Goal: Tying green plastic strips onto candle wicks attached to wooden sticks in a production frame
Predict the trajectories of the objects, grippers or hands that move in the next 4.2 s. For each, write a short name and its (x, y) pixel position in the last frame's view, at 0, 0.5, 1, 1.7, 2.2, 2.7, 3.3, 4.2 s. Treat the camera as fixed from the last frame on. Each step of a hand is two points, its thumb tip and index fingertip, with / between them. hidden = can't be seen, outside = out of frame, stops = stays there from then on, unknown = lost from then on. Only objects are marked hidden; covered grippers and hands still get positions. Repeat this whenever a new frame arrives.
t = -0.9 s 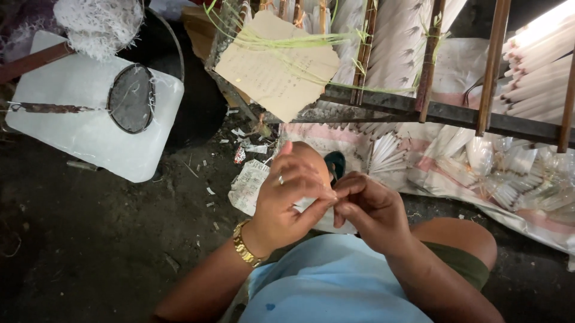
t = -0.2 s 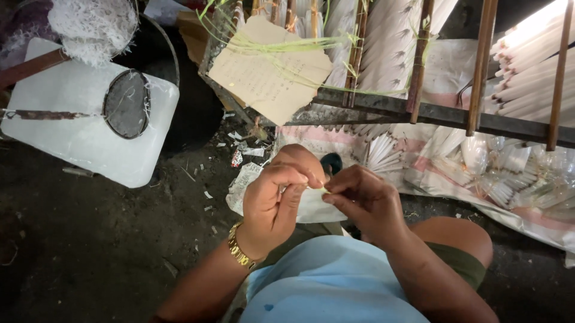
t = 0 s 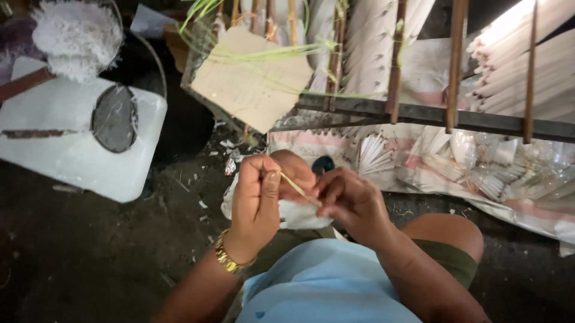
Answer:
short pale green plastic strip: (299, 189) (362, 189) (422, 140) (480, 92) hidden hidden hidden hidden
left hand: (270, 174)/(279, 174) (372, 175)/(366, 172) outside (493, 99)/(486, 98) (438, 155)/(453, 151) (454, 117)/(468, 107) outside (492, 132)/(480, 151)
right hand: (315, 212)/(325, 205) (360, 213)/(365, 205) (554, 108)/(535, 92) (448, 84)/(452, 73) (426, 72)/(424, 72) (423, 81)/(419, 80) (478, 172)/(479, 165) (540, 136)/(537, 118)

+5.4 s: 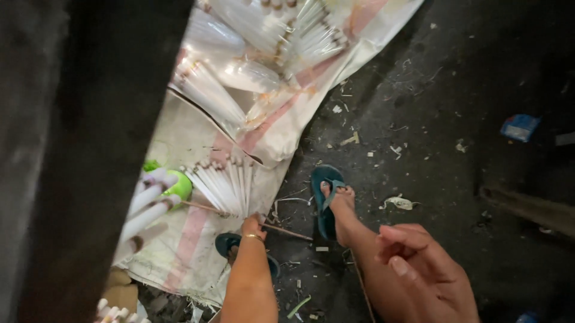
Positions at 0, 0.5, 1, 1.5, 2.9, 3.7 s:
wooden stick with a small bunch of white candles: (228, 192) (245, 200) outside outside outside outside
left hand: (255, 213)/(251, 218) (248, 210)/(248, 206) unknown
right hand: (396, 257)/(382, 230) (370, 200)/(356, 207) outside outside outside outside

